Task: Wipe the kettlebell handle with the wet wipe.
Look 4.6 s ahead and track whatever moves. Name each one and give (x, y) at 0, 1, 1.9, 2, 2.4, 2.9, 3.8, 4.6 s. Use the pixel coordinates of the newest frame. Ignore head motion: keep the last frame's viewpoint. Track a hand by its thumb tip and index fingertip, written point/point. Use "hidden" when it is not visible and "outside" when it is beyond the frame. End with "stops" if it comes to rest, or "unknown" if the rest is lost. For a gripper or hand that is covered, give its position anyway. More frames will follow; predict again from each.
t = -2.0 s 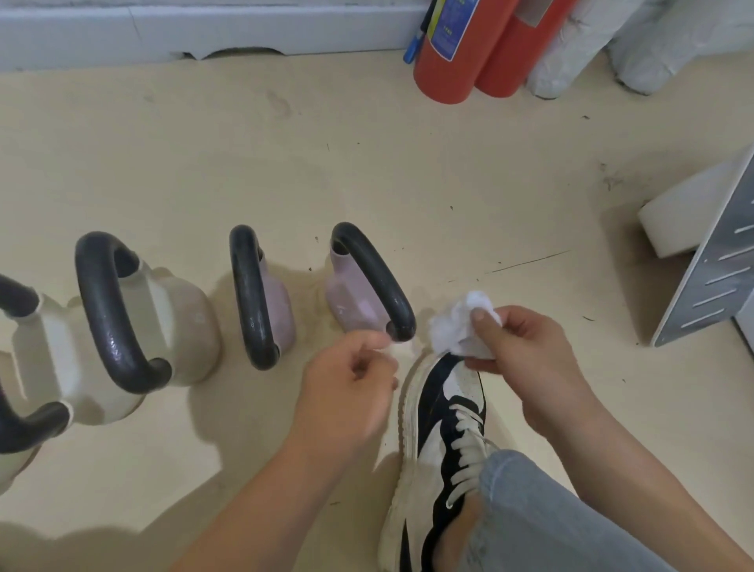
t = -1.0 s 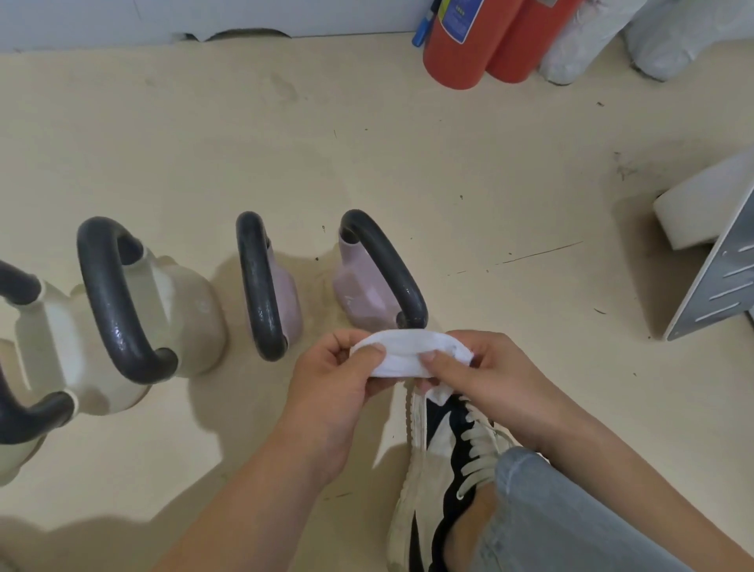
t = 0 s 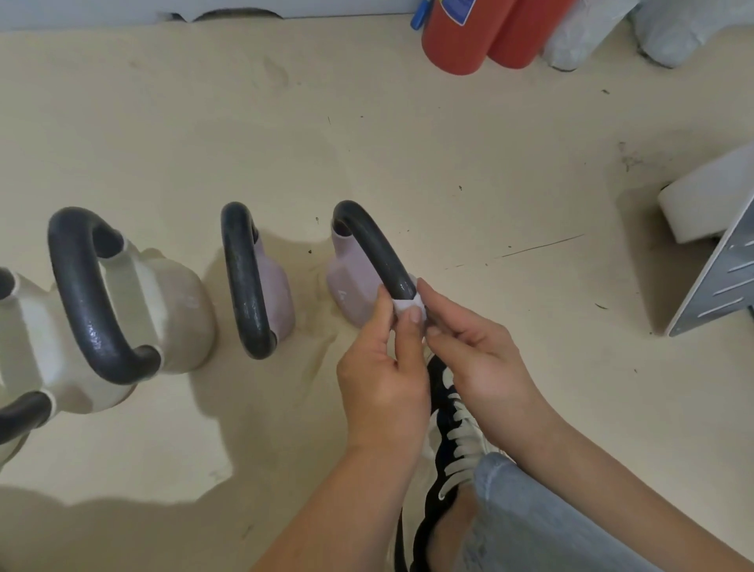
white wet wipe: (409, 309) (403, 379) (408, 361) (384, 361) (386, 320) (406, 364) (401, 355) (397, 281)
left hand: (411, 308)/(412, 278) (417, 381)/(418, 355) (394, 363)/(395, 370) (374, 372)/(379, 349) (386, 335)/(398, 338) (407, 366)/(420, 371) (418, 321)/(394, 327) (336, 234)/(350, 226)
right hand: (429, 329)/(417, 286) (432, 392)/(403, 370) (455, 356)/(435, 345) (447, 354)/(428, 344) (436, 346)/(425, 329) (415, 357)/(397, 349) (440, 318)/(429, 322) (478, 268)/(464, 264)

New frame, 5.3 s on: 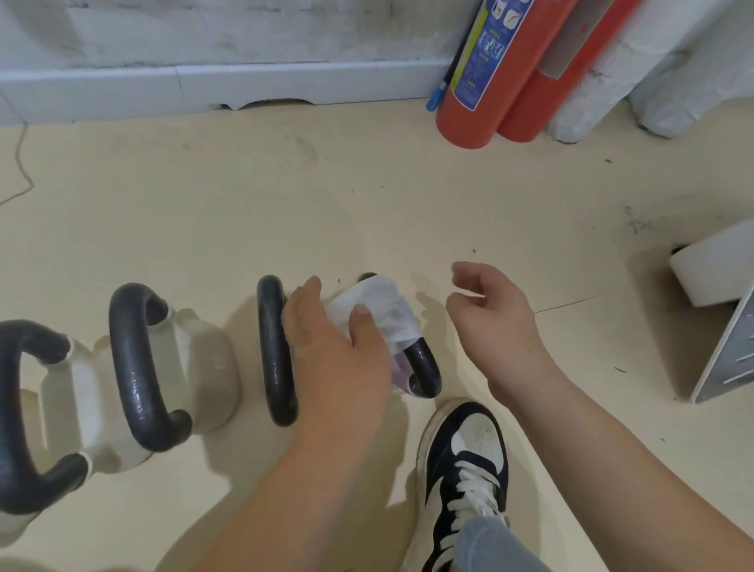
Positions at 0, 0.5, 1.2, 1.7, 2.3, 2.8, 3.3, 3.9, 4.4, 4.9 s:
white wet wipe: (379, 313) (391, 307) (418, 357) (432, 390) (420, 388) (422, 395) (429, 402) (409, 351) (419, 365) (428, 386)
left hand: (353, 301)/(315, 273) (363, 274)/(381, 296) (416, 367)/(405, 331) (411, 397)/(420, 354) (411, 406)/(422, 413) (424, 414)/(429, 455) (427, 412)/(430, 449) (394, 348)/(397, 341) (413, 378)/(435, 358) (414, 401)/(415, 379)
right hand: (459, 299)/(450, 267) (372, 274)/(376, 302) (433, 360)/(415, 327) (443, 394)/(433, 359) (437, 398)/(414, 376) (443, 410)/(440, 431) (448, 428)/(427, 412) (427, 346)/(421, 319) (435, 368)/(417, 339) (442, 397)/(431, 354)

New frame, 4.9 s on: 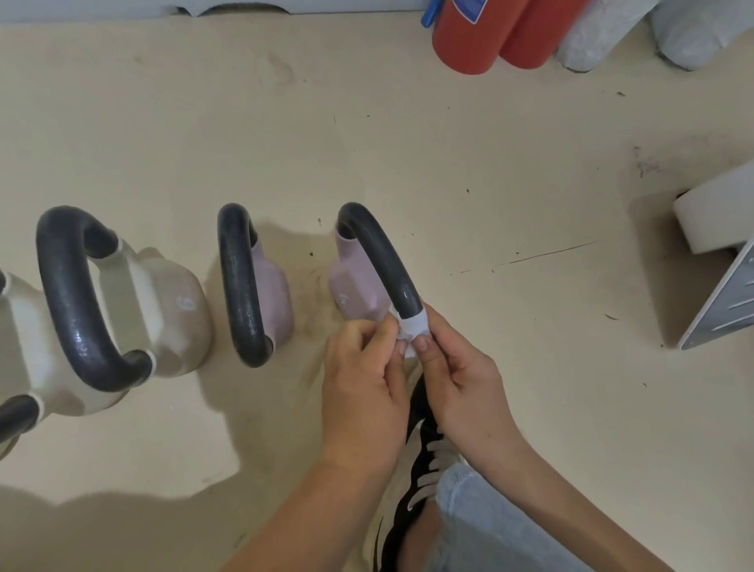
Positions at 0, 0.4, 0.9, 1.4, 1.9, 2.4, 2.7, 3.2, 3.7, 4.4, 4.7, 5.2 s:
white wet wipe: (411, 328) (410, 331) (411, 330) (407, 338) (422, 375) (421, 351) (446, 305) (400, 307) (387, 245) (369, 224) (360, 213) (379, 243)
left hand: (395, 342)/(398, 321) (390, 357)/(389, 332) (409, 334)/(403, 351) (382, 349)/(392, 340) (414, 393)/(412, 414) (414, 332)/(405, 338) (399, 274)/(371, 314) (388, 250)/(363, 267) (357, 211)/(301, 166) (356, 175)/(368, 202) (378, 180)/(323, 180) (353, 203)/(349, 213)
right hand: (426, 339)/(415, 294) (422, 343)/(401, 311) (424, 341)/(403, 329) (420, 343)/(405, 326) (430, 376)/(439, 395) (438, 346)/(451, 319) (454, 272)/(466, 238) (426, 251)/(412, 205) (357, 198)/(370, 175) (360, 168)/(322, 221) (401, 188)/(341, 223) (354, 201)/(351, 229)

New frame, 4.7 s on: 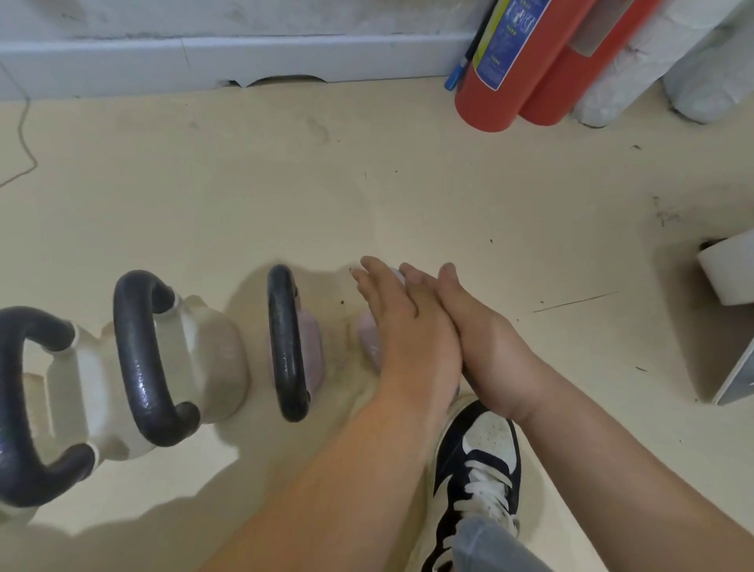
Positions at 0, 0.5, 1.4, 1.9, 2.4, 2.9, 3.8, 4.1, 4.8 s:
white wet wipe: (399, 278) (414, 302) (399, 294) (418, 325) (410, 315) (415, 322) (435, 343) (439, 355) (455, 383)
left hand: (418, 250)/(363, 243) (392, 266)/(386, 273) (410, 303)/(412, 315) (393, 276)/(365, 259) (406, 311)/(425, 329) (419, 333)/(436, 314) (426, 333)/(448, 358) (429, 360)/(445, 402) (436, 389)/(447, 415)
right hand: (439, 258)/(384, 290) (392, 263)/(388, 288) (412, 289)/(418, 300) (413, 273)/(413, 299) (416, 300)/(403, 291) (438, 315)/(426, 313) (452, 339)/(428, 319) (456, 359)/(447, 336) (470, 391)/(448, 359)

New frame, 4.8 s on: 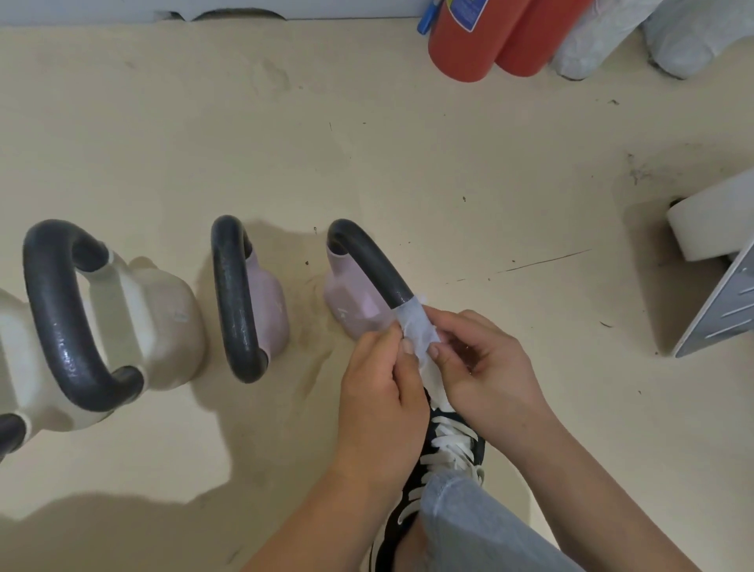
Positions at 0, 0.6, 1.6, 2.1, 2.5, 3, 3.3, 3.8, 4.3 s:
white wet wipe: (419, 339) (415, 347) (398, 365) (374, 347) (394, 340) (412, 392) (387, 374) (405, 344) (385, 371)
left hand: (400, 345)/(410, 370) (413, 351)/(414, 317) (383, 374)/(388, 389) (370, 340)/(363, 346) (407, 353)/(400, 367) (400, 399)/(406, 401) (383, 378)/(382, 367) (397, 341)/(405, 356) (368, 376)/(376, 384)
right hand: (436, 347)/(412, 314) (416, 354)/(401, 343) (406, 376)/(410, 399) (421, 367)/(410, 384) (424, 363)/(409, 368) (447, 381)/(435, 378) (427, 376)/(415, 376) (433, 361)/(420, 352) (446, 362)/(435, 344)

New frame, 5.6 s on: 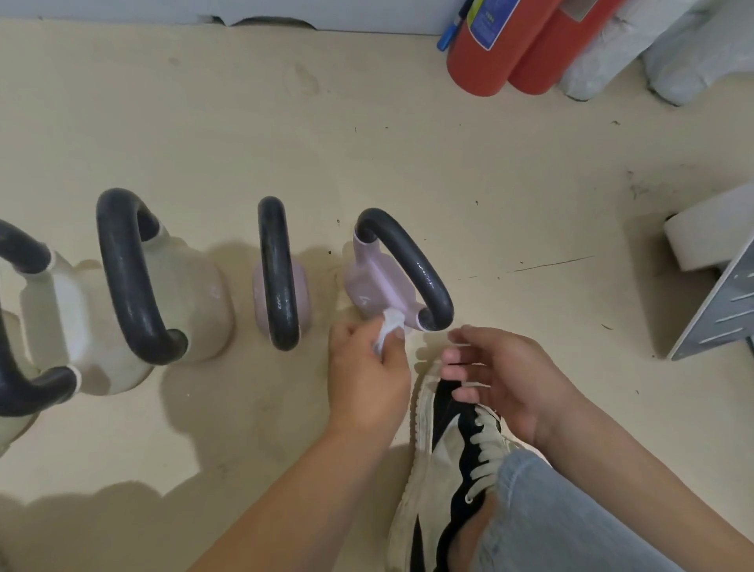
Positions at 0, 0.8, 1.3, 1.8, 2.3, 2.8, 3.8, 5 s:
white wet wipe: (390, 327) (427, 343) (428, 334) (422, 363) (432, 335) (418, 366) (443, 394) (424, 364)
left hand: (393, 327)/(400, 332) (424, 349)/(430, 351) (430, 324)/(429, 316) (414, 373)/(417, 371) (417, 330)/(432, 309) (410, 366)/(423, 349) (430, 389)/(457, 387) (413, 364)/(421, 351)
right hand: (460, 335)/(446, 343) (465, 348)/(453, 340) (468, 349)/(455, 339) (462, 347)/(450, 341) (461, 349)/(449, 339) (439, 369)/(430, 365) (457, 363)/(443, 349) (434, 354)/(423, 349)

